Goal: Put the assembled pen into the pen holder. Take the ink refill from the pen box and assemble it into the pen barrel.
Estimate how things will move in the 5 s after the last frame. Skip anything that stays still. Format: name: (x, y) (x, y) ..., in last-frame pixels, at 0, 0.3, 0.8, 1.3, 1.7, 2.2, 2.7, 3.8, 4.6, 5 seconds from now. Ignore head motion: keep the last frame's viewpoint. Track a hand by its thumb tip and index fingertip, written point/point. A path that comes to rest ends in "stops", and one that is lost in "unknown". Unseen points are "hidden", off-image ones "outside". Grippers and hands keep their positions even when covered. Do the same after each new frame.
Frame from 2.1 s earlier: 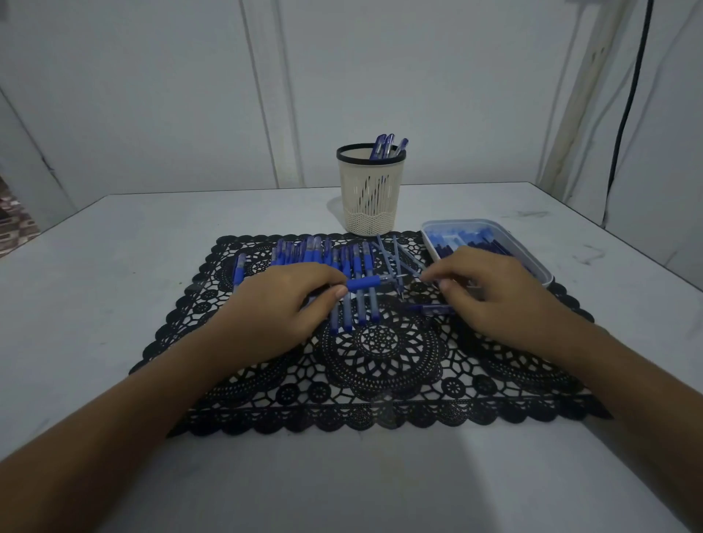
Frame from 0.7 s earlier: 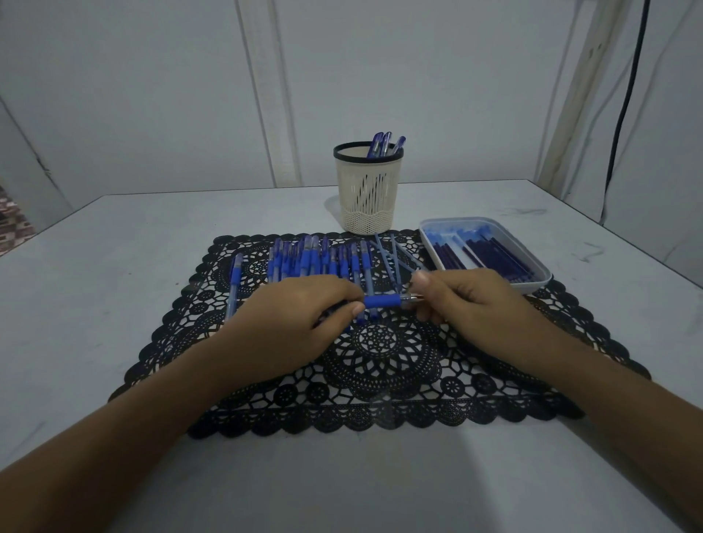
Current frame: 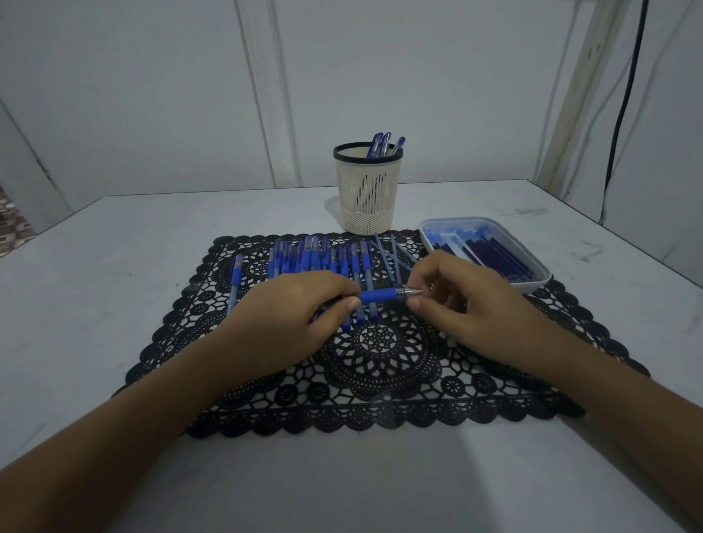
blue gel pen: (362, 297) (363, 298) (363, 299) (360, 294) (351, 291) (354, 293) (366, 302) (316, 124) hidden hidden
blue gel pen: (234, 288) (234, 288) (234, 288) (234, 288) (234, 288) (234, 288) (234, 288) (234, 288) (234, 288) (218, 292)
translucent blue pen cap: hidden hidden hidden hidden (430, 299) (423, 285) (416, 296) (309, 67) hidden hidden
left hand: (357, 298)/(366, 302) (362, 300)/(368, 304) (358, 303)/(367, 305) (357, 297)/(364, 297) (351, 294)/(355, 290) (349, 296)/(354, 295) (361, 306)/(368, 305) (326, 112)/(322, 109) (331, 136)/(331, 139) (258, 278)/(224, 286)
right hand: (403, 301)/(406, 294) (402, 300)/(405, 299) (406, 297)/(405, 294) (413, 291)/(400, 282) (424, 307)/(426, 295) (415, 295)/(408, 282) (403, 304)/(396, 292) (390, 313)/(385, 276) (391, 311)/(382, 271) (390, 313)/(378, 274)

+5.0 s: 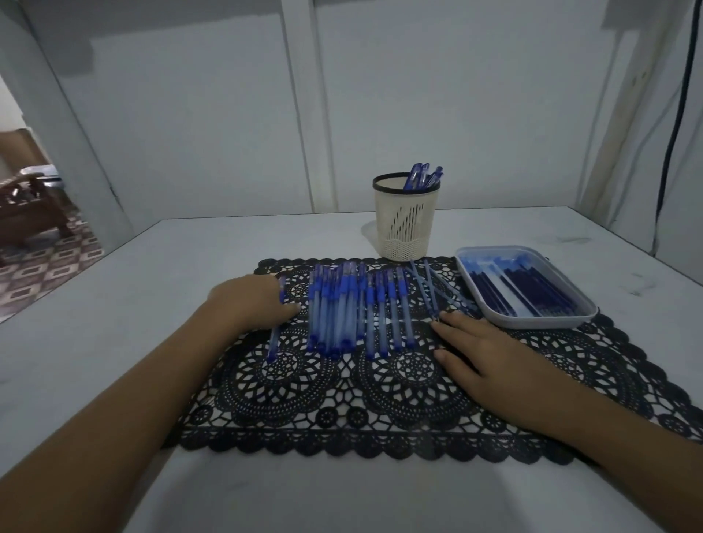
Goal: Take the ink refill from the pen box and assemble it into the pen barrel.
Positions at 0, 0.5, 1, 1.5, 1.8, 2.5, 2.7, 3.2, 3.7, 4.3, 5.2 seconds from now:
blue gel pen: (277, 319) (353, 293) (415, 342) (429, 352) (432, 352) (415, 338) (408, 334) (425, 337) (419, 336) (419, 339) (396, 316)
left hand: (299, 301)/(268, 307) (360, 284)/(364, 279) (427, 333)/(429, 329) (429, 339)/(425, 345) (424, 339)/(414, 342) (409, 329)/(408, 328) (403, 322)/(402, 319) (416, 327)/(416, 325) (408, 323)/(416, 326) (413, 327)/(419, 328) (385, 302)/(389, 306)
right hand: (427, 342)/(415, 302) (449, 315)/(442, 277) (437, 344)/(442, 347) (436, 355)/(427, 354) (433, 351)/(435, 358) (448, 337)/(441, 332) (471, 337)/(447, 316) (454, 320)/(449, 341) (453, 326)/(447, 340) (444, 334)/(446, 329) (455, 332)/(440, 324)

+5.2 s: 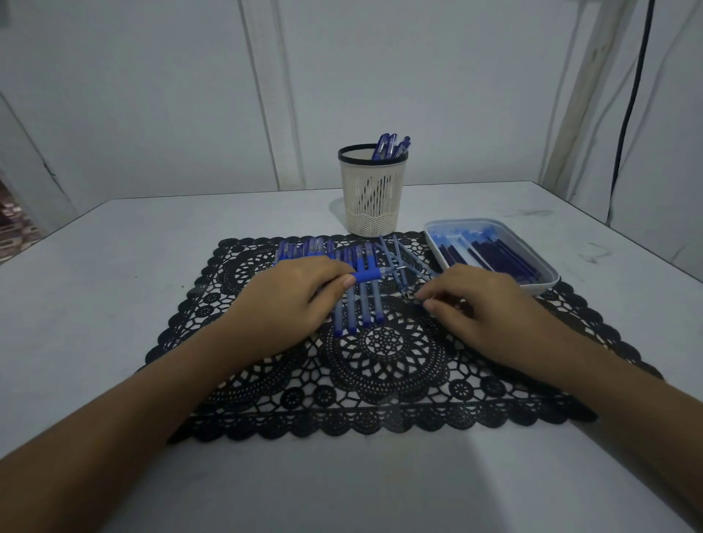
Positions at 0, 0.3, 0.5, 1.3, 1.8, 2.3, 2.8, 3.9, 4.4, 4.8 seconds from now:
blue gel pen: (351, 278) (357, 280) (358, 281) (357, 283) (333, 271) (338, 274) (341, 275) (333, 270) (328, 262) (328, 263)
empty clear ink refill: (393, 269) (400, 273) (401, 274) (413, 274) (428, 243) (411, 259) (416, 262) hidden hidden hidden
dark blue ink refill: hidden hidden hidden hidden hidden hidden (469, 264) (431, 261) stops
left hand: (352, 276)/(357, 281) (359, 276)/(366, 278) (358, 279)/(366, 277) (359, 280)/(364, 282) (337, 269)/(338, 267) (342, 272)/(345, 274) (342, 274)/(344, 275) (342, 267)/(346, 260) (335, 258)/(345, 255) (335, 260)/(344, 254)
right hand: (423, 304)/(409, 297) (412, 323)/(404, 313) (413, 323)/(400, 301) (433, 262)/(427, 270) (464, 239)/(462, 241) (420, 274)/(428, 278) (463, 264)/(474, 268) (455, 270)/(435, 259) stops

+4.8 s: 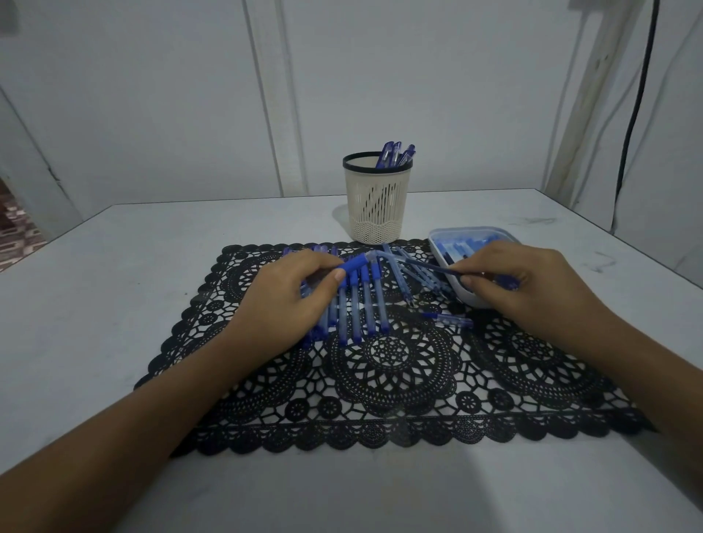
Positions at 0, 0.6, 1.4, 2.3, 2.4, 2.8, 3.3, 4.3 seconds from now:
blue gel pen: (333, 273) (369, 306) (349, 290) (367, 300) (369, 304) (372, 306) (376, 311) (360, 295)
dark blue ink refill: (437, 268) (420, 297) hidden hidden hidden hidden hidden hidden
silver pen tip: hidden hidden (414, 315) (425, 289) (418, 296) (420, 299) (421, 305) (407, 288)
left hand: (341, 269)/(349, 263) (378, 304)/(383, 298) (361, 287)/(366, 283) (376, 298)/(383, 294) (380, 301)/(387, 298) (384, 302)/(390, 299) (387, 308)/(392, 308) (364, 296)/(368, 292)
right hand: (465, 277)/(444, 265) (420, 304)/(396, 273) (419, 334)/(409, 315) (421, 293)/(411, 285) (418, 290)/(412, 299) (421, 293)/(419, 310) (414, 298)/(422, 312) (437, 324)/(442, 315)

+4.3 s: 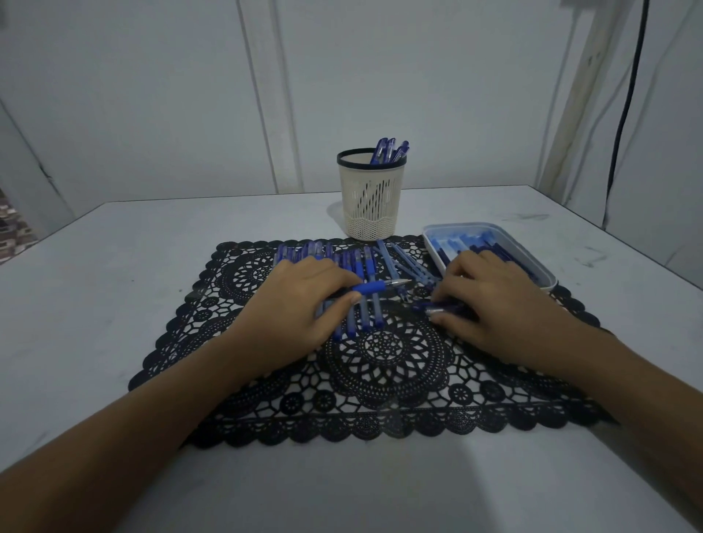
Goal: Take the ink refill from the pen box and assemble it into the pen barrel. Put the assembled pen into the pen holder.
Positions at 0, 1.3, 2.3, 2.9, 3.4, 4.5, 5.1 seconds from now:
blue gel pen: (354, 290) (366, 272) hidden hidden hidden hidden hidden
blue gel pen: hidden hidden hidden (275, 295) (275, 295) (272, 274) (255, 273)
translucent blue pen cap: (437, 308) (409, 258) hidden hidden hidden hidden hidden
left hand: (358, 291)/(362, 286) (367, 270)/(375, 263) (370, 143)/(371, 139) (281, 264)/(266, 279) (286, 276)/(264, 291) (283, 279)/(271, 287) (265, 268)/(254, 275)
right hand: (430, 318)/(435, 309) (404, 278)/(406, 226) (398, 306)/(385, 273) (397, 308)/(384, 272) stops

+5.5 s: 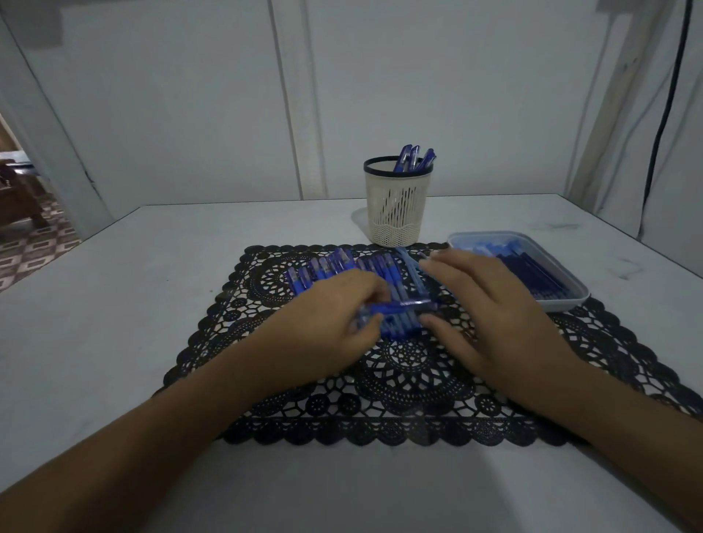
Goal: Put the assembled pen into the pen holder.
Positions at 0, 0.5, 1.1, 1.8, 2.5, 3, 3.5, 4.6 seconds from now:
blue gel pen: (371, 311) (399, 331) (403, 333) (386, 306) (402, 325) (396, 319) (395, 322) (378, 292)
translucent blue pen cap: (415, 306) (432, 320) (452, 337) (464, 338) stops
silver pen tip: hidden hidden hidden (438, 295) (445, 304) (451, 311) (445, 313) (453, 305)
left hand: (386, 313)/(392, 305) (409, 336)/(396, 336) (409, 332)/(401, 330) (394, 309)/(388, 305) (406, 319)/(410, 331) (404, 320)/(401, 316) (405, 319)/(400, 324) (385, 291)/(385, 289)
right hand: (422, 313)/(422, 260) (426, 338)/(425, 335) (421, 350)/(426, 341) (465, 275)/(442, 273) (445, 310)/(445, 321) (433, 320)/(438, 309) (442, 303)/(439, 308) (452, 313)/(453, 309)

